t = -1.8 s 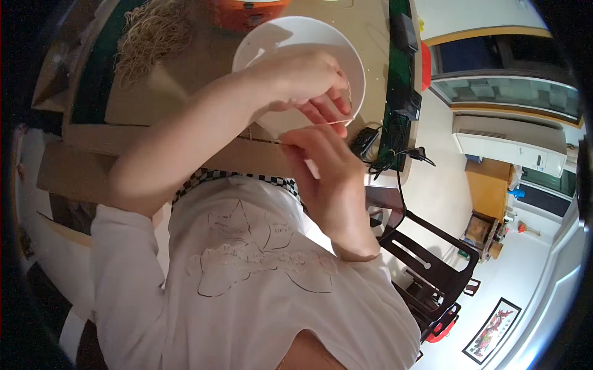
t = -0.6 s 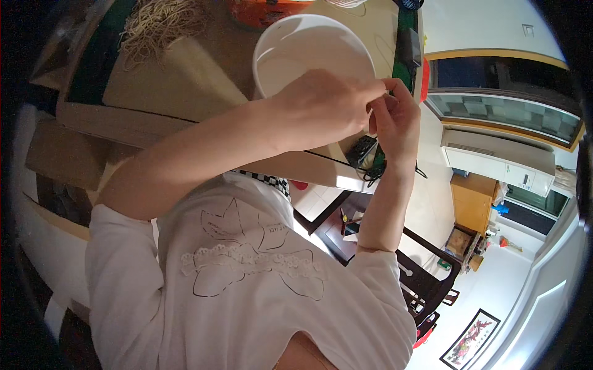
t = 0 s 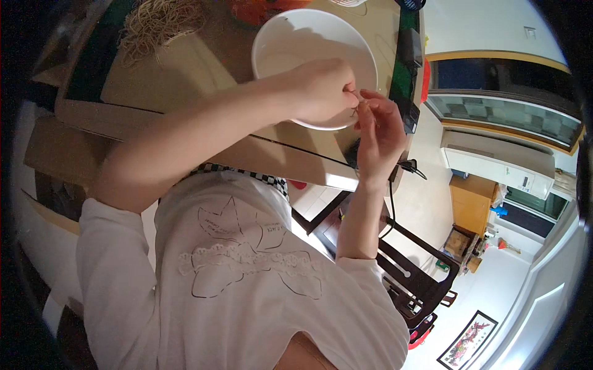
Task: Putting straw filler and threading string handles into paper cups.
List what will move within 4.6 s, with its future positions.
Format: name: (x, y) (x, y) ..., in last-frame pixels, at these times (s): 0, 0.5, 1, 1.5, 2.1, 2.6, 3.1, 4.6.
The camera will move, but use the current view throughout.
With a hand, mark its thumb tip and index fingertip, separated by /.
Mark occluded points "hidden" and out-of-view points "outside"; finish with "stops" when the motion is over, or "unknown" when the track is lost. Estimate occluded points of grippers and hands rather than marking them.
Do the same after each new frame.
piece of tan twine: (358, 102) (347, 110) (351, 111) (343, 106) (354, 108) (355, 109) (352, 107) (354, 103)
left hand: (350, 101)/(341, 99) (356, 103)/(348, 111) (351, 106)/(346, 108) (348, 101)/(348, 102) (350, 103)/(346, 104) (347, 103)/(345, 100) (346, 96)/(341, 98) (350, 93)/(351, 82)
right hand: (362, 106)/(363, 103) (356, 116)/(362, 108) (356, 115)/(362, 106) (353, 114)/(355, 112) (358, 112)/(360, 110) (358, 111)/(365, 111) (353, 114)/(361, 111) (350, 109)/(357, 103)

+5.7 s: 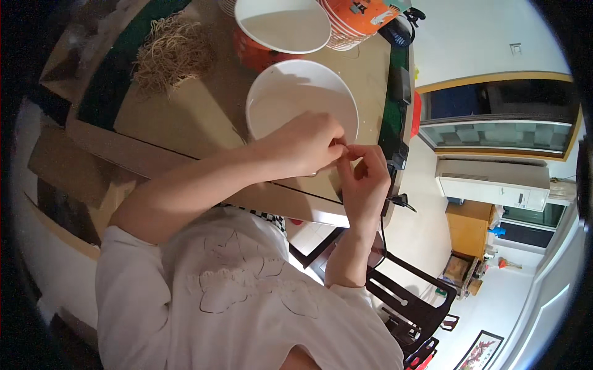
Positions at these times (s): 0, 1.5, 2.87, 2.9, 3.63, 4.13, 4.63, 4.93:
orange paper cup with white interior: (302, 113) (294, 115) (303, 114) (302, 114) (297, 114) (290, 124) (298, 125) (299, 128)
piece of tan twine: (344, 146) (338, 142) (339, 142) (336, 137) (347, 155) (338, 159) (343, 158) (344, 163)
left hand: (336, 149)/(334, 150) (331, 138)/(329, 135) (328, 139)/(324, 137) (327, 141)/(324, 136) (351, 140)/(349, 145) (350, 149)/(344, 156) (351, 170)/(340, 171) (351, 175)/(341, 175)
right hand: (341, 156)/(346, 150) (336, 150)/(341, 144) (335, 149)/(342, 145) (337, 149)/(343, 145) (352, 172)/(360, 164) (492, 347)/(493, 353) (488, 350)/(492, 348) unknown

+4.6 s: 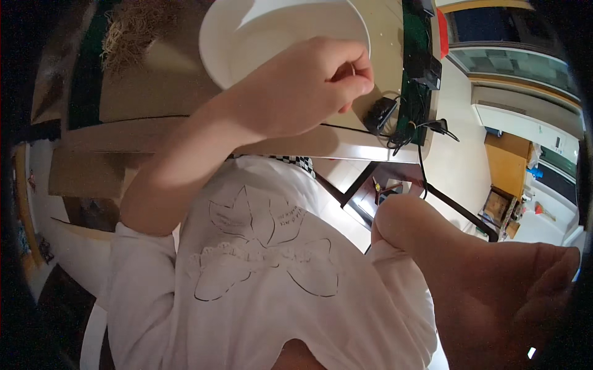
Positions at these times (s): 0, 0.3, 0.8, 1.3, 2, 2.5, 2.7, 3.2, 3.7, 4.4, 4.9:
orange paper cup with white interior: (283, 42) (285, 44) (282, 43) (347, 47) (350, 37) (365, 47) (310, 28) (274, 37) stops
piece of tan twine: (353, 71) (354, 77) (310, 108) (298, 104) (319, 102) (371, 113) (365, 81) (328, 88) (373, 132) (268, 109) (233, 73)
left hand: (366, 86)/(353, 90) (367, 92)/(355, 94) (292, 109)/(287, 107) (264, 127)/(262, 127) (316, 136)/(320, 139) (315, 104)/(322, 101) (247, 68)/(252, 69) (205, 67)/(243, 35) (340, 141)/(344, 138) (341, 146)/(353, 132) (360, 125)/(364, 110)

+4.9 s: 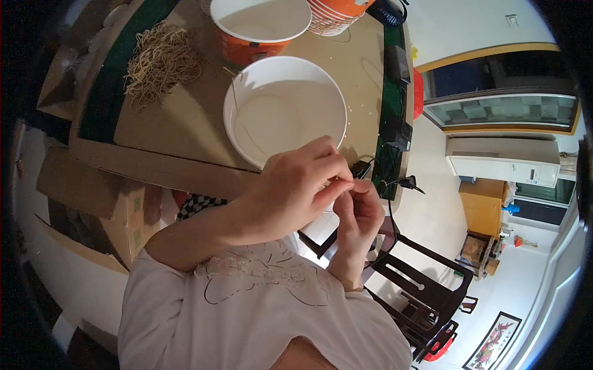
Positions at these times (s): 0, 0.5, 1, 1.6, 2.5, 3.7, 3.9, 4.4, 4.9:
piece of tan twine: (250, 135) (248, 130) (241, 124) (241, 117) (271, 101) (256, 114) (253, 115) (253, 113) (264, 115)
left hand: (341, 185)/(345, 175) (342, 160)/(330, 159) (317, 153)/(318, 149) (327, 147)/(325, 141) (324, 152)/(331, 122) (329, 143)/(319, 145) (330, 141)/(323, 144) (319, 152)/(317, 149) (323, 179)/(321, 175)
right hand: (336, 191)/(340, 184) (344, 176)/(348, 175) (338, 156)/(340, 154) (346, 149)/(349, 140) (332, 145)/(332, 141) (334, 154)/(338, 144) (333, 156)/(336, 143) (356, 152)/(355, 141) (336, 152)/(326, 138)

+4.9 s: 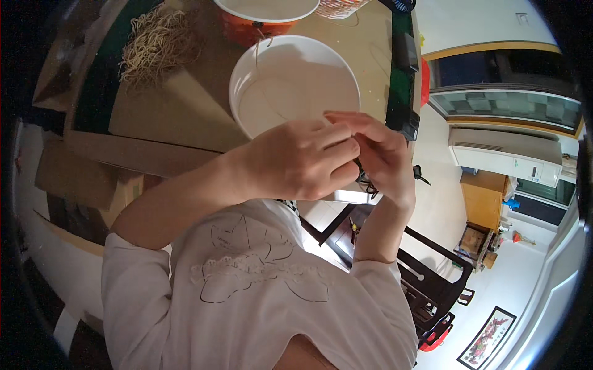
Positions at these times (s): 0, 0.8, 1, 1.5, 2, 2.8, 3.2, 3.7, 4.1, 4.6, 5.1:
piece of tan twine: (269, 100) (273, 107) (279, 117) (265, 101) (267, 105) (260, 94) (261, 92) (260, 91) (255, 94) stops
left hand: (331, 169)/(329, 165) (335, 171)/(328, 170) (329, 175)/(323, 174) (319, 170)/(311, 173) (321, 167)/(314, 173) (338, 149)/(331, 147) (337, 141)/(332, 140) (334, 145)/(328, 142) (335, 138)/(328, 135) (330, 137)/(330, 131) (334, 131)/(331, 126)
right hand: (345, 140)/(335, 125) (345, 137)/(334, 136) (345, 145)/(330, 148) (341, 155)/(332, 137) (339, 153)/(325, 143) (346, 149)/(353, 145) (341, 150)/(348, 144) (344, 152)/(347, 139) (341, 147)/(346, 143) (341, 146)/(347, 142) (333, 147)/(346, 137)

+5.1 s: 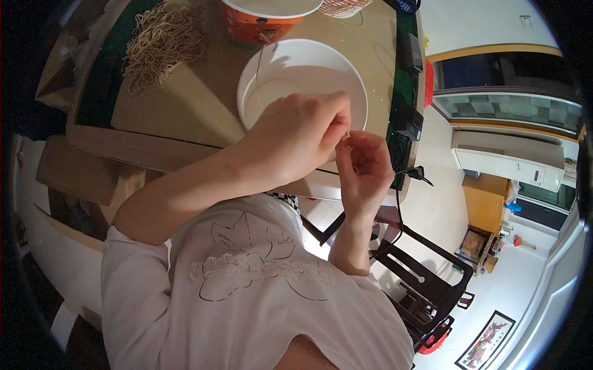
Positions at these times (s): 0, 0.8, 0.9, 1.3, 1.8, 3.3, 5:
orange paper cup with white interior: (302, 102) (304, 110) (300, 115) (301, 116) (297, 109) (294, 151) outside
piece of tan twine: (257, 87) (256, 95) (250, 98) (251, 99) (256, 94) (353, 160) hidden
left hand: (337, 128)/(334, 123) (338, 126)/(334, 123) (338, 126)/(335, 122) (335, 118)/(335, 114) (347, 139)/(339, 133) (258, 108)/(256, 111) (213, 74)/(218, 72)
right hand: (336, 145)/(349, 135) (340, 138)/(344, 137) (340, 138)/(343, 137) (338, 141)/(344, 138) (350, 153)/(359, 153) (329, 151)/(327, 127) unknown

